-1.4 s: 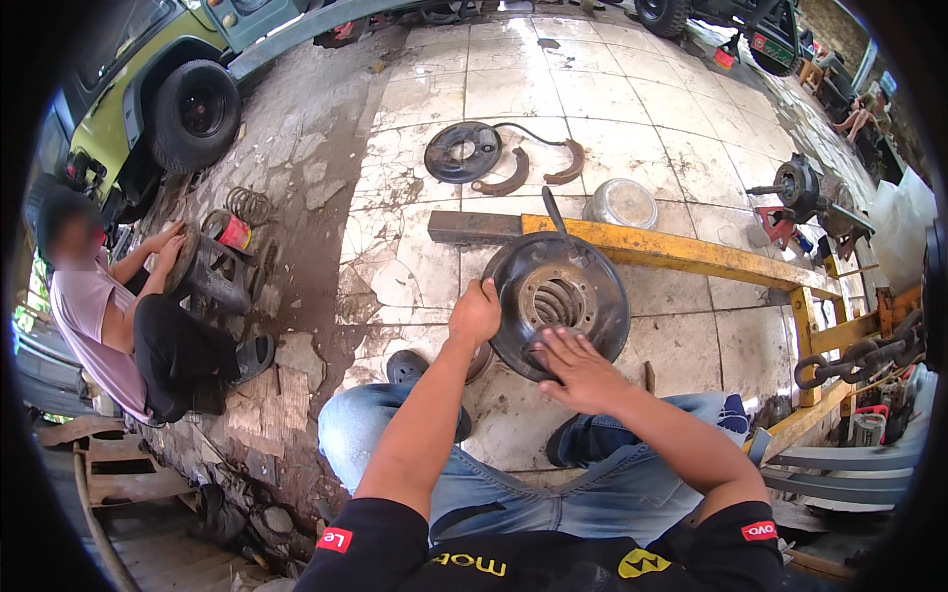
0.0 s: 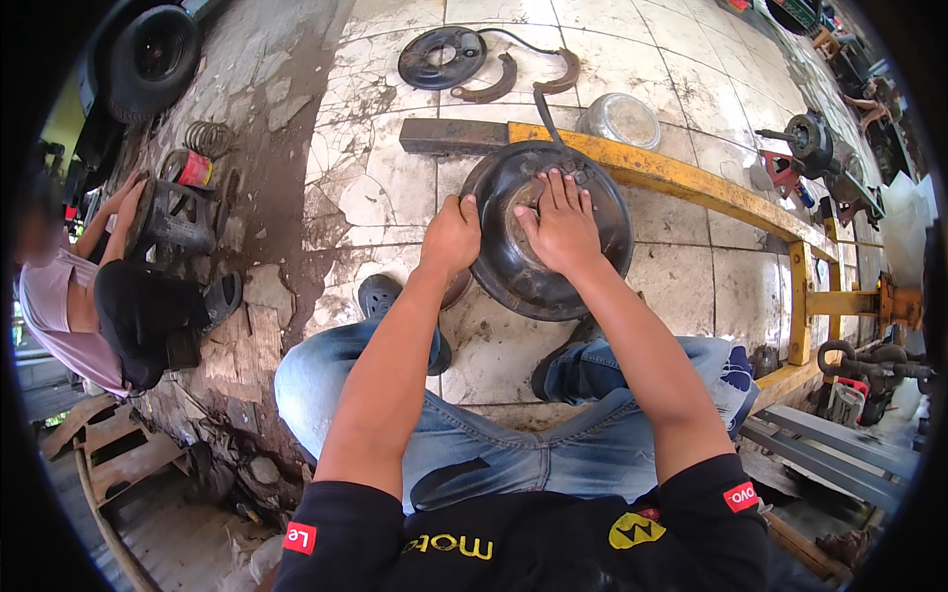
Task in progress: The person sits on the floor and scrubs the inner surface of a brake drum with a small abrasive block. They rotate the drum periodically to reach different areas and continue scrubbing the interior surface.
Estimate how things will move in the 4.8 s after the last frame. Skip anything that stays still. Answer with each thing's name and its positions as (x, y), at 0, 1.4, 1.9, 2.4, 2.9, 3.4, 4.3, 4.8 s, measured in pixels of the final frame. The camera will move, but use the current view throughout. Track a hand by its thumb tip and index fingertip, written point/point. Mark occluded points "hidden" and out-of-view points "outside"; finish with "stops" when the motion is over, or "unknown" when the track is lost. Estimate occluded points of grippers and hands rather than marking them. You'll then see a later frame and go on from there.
small brown-grey abrasive pad: (554, 182) (552, 185) (581, 213) (583, 241) (573, 255) (538, 191) (581, 248) (550, 188)
right hand: (519, 213)/(546, 178) (525, 217)/(546, 182) (548, 233)/(575, 200) (553, 261)/(576, 224) (539, 291)/(565, 246) (518, 222)/(542, 185) (559, 292)/(564, 246) (515, 224)/(540, 186)

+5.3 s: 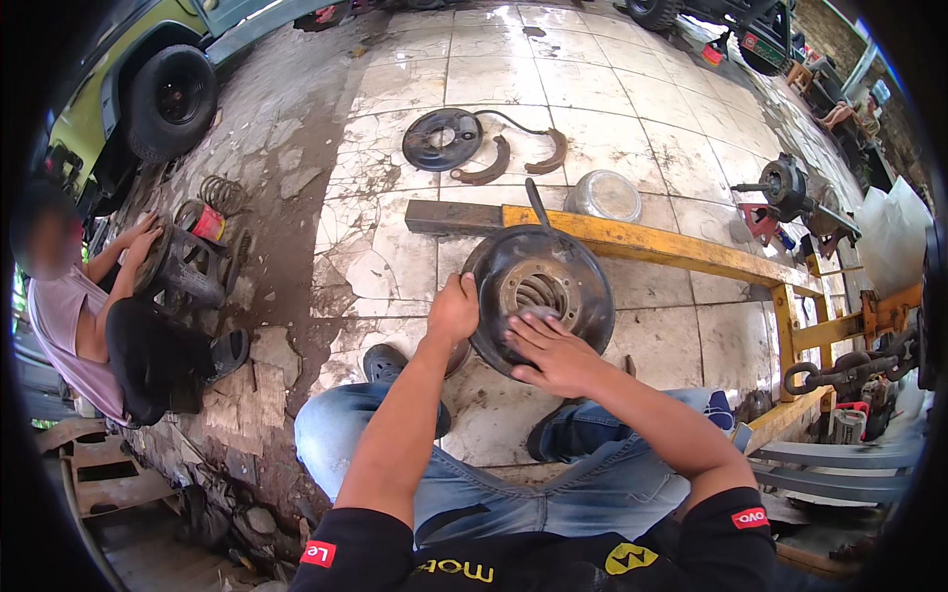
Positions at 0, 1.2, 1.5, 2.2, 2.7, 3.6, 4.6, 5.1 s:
small brown-grey abrasive pad: (529, 320) (547, 272) (562, 324) (551, 325) (574, 301) (559, 308) (551, 271) (521, 281)
right hand: (513, 363)/(512, 323) (512, 300)/(535, 270) (540, 366)/(544, 322) (536, 365)/(552, 319) (547, 346)/(561, 308) (541, 337)/(554, 306) (514, 302)/(532, 268) (506, 310)/(516, 273)

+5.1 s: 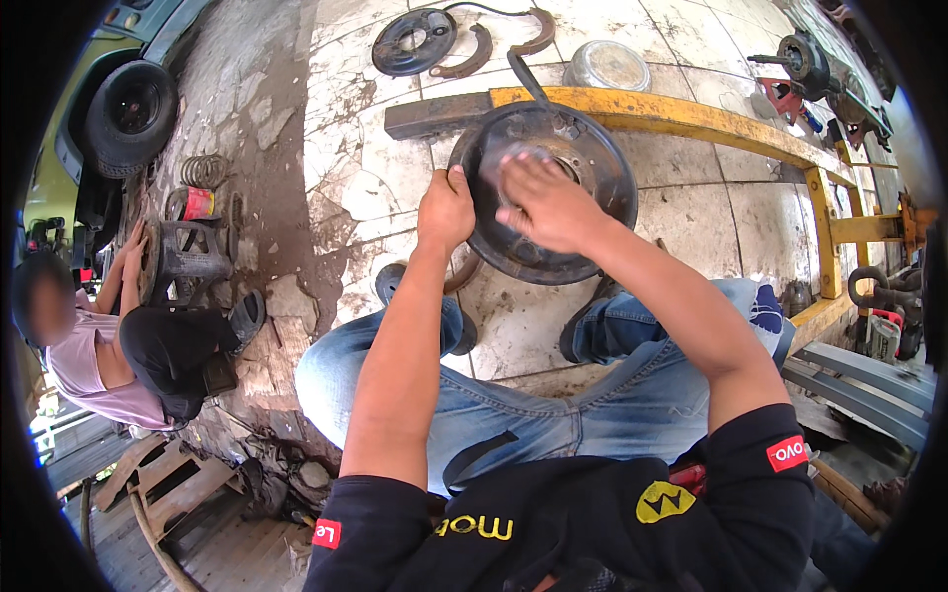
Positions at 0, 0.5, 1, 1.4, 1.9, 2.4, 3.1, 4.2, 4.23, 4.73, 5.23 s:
small brown-grey abrasive pad: (520, 166) (526, 157) (557, 158) (584, 180) (516, 206) (531, 220) (528, 209) (532, 151) (526, 158) (522, 217) (519, 175)
right hand: (508, 201)/(513, 158) (511, 203)/(509, 163) (583, 134)/(560, 141) (593, 194)/(583, 174) (510, 252)/(512, 203) (519, 265)/(520, 214) (507, 259)/(516, 205) (507, 197)/(517, 161) (507, 205)/(513, 168) (514, 248)/(510, 207) (507, 222)/(508, 180)

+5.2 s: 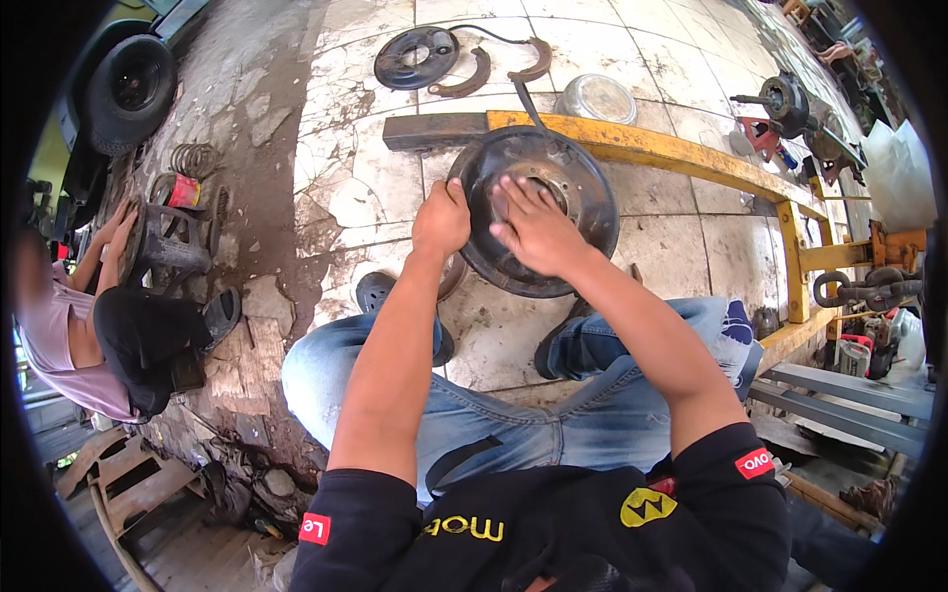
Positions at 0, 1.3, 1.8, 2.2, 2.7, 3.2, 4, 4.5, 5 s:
small brown-grey abrasive pad: (510, 194) (530, 174) (493, 193) (504, 200) (509, 224) (546, 174) (563, 206) (550, 247) (497, 214)
right hand: (495, 236)/(498, 198) (499, 209)/(523, 171) (487, 222)/(505, 176) (500, 239)/(507, 192) (498, 274)/(500, 220) (499, 221)/(518, 177) (529, 249)/(559, 206) (528, 276)/(554, 225) (490, 261)/(496, 213)

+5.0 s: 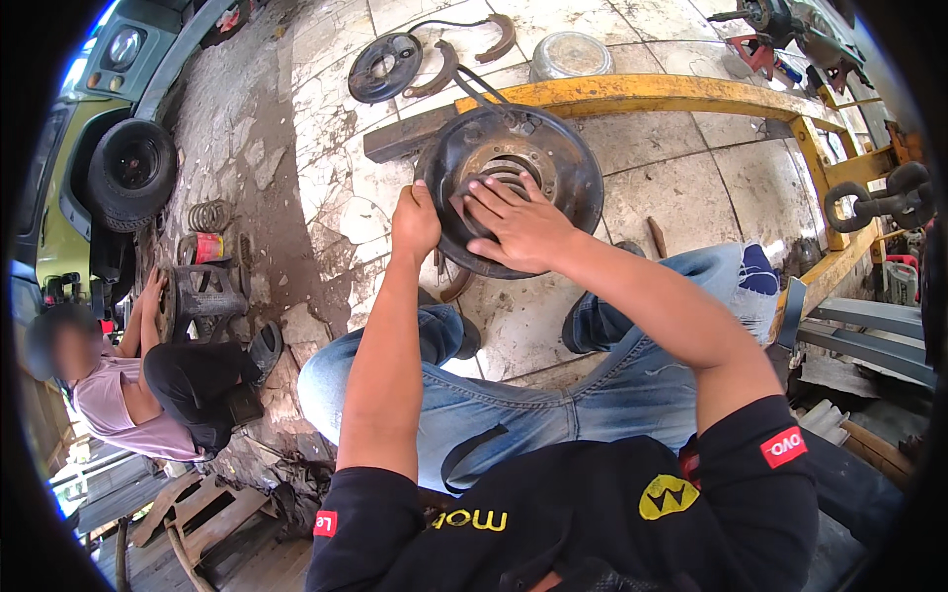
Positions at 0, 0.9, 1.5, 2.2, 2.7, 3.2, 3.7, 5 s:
small brown-grey abrasive pad: (477, 200) (520, 153) (562, 191) (561, 181) (596, 159) (598, 137) (617, 86) (538, 170)
right hand: (478, 249)/(478, 199) (492, 186)/(509, 147) (527, 247)/(551, 190) (547, 217)/(563, 177) (621, 141)/(591, 147) (626, 134)/(629, 125) (635, 95)/(635, 91) (551, 199)/(550, 172)

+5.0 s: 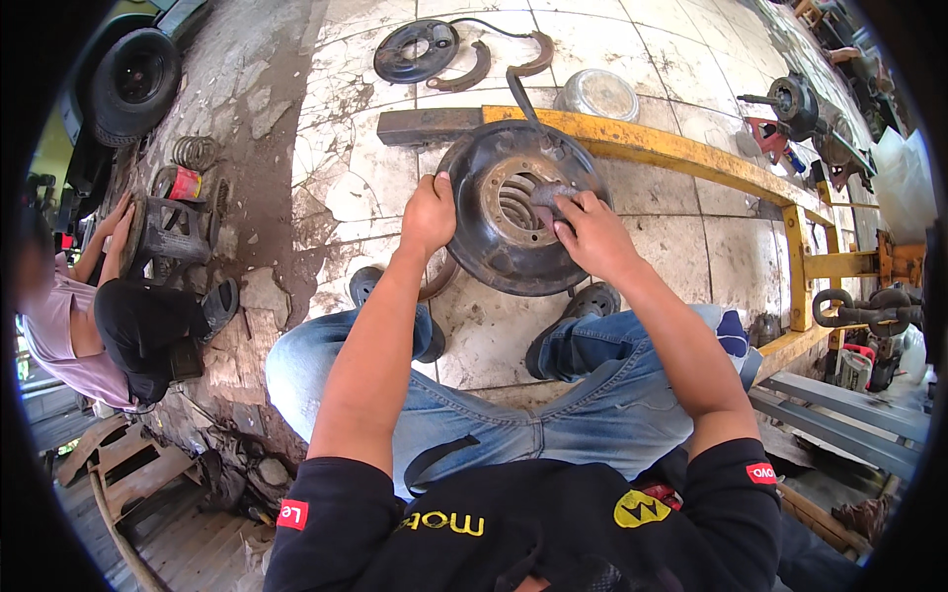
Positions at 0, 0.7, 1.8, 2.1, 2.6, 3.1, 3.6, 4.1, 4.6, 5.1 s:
small brown-grey abrasive pad: (551, 197) (526, 168) (507, 167) (513, 169) (503, 178) (526, 164) (511, 172) (499, 186) (509, 183) (498, 189)
right hand: (556, 228)/(561, 201) (515, 193)/(514, 168) (483, 205)/(495, 167) (491, 210)/(503, 169) (491, 209)/(510, 163) (487, 214)/(503, 169) (490, 208)/(506, 169) (491, 212)/(500, 175) (507, 203)/(514, 170) (485, 214)/(506, 170)

